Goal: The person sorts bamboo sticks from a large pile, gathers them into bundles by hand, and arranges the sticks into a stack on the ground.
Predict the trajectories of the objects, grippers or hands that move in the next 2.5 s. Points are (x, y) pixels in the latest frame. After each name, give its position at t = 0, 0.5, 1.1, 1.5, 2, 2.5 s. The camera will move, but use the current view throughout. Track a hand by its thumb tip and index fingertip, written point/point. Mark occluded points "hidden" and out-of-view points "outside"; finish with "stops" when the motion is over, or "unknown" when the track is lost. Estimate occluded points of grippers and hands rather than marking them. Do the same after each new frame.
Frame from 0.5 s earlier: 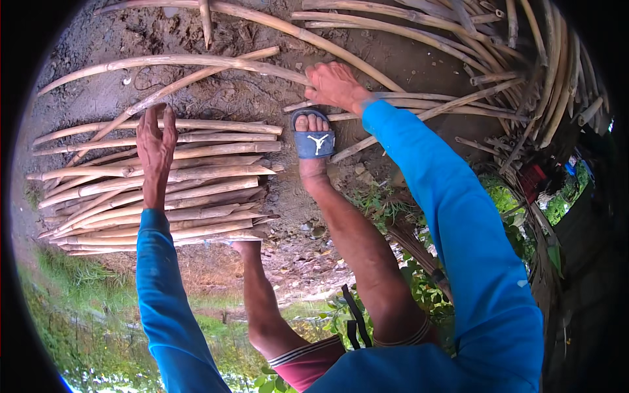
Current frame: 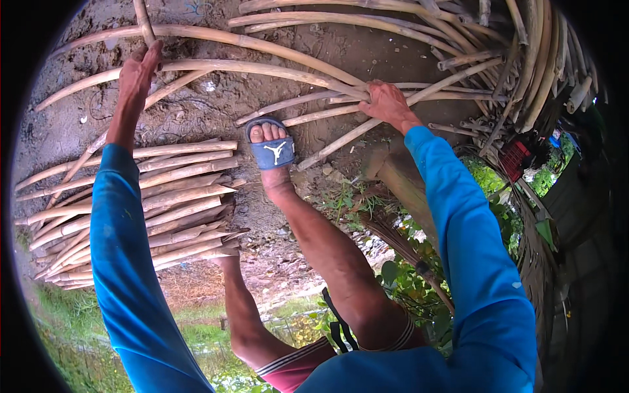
pale curved bamboo stick: (208, 65) (241, 67) (195, 96) (285, 211) (383, 148) (356, 105)
long yellowish bamboo stick: (143, 18) (190, 56) (276, 77) (320, 167) (373, 124) (347, 77)
left hand: (157, 42)/(159, 54) (274, 141)/(280, 157) (396, 244)/(386, 246) (331, 203)/(338, 105) (301, 138)/(322, 81) (321, 79)/(306, 51)
right hand: (360, 106)/(369, 94) (391, 123)/(399, 115) (312, 156)/(325, 149) (397, 257)/(394, 240) (470, 186)/(473, 170) (431, 138)/(440, 137)

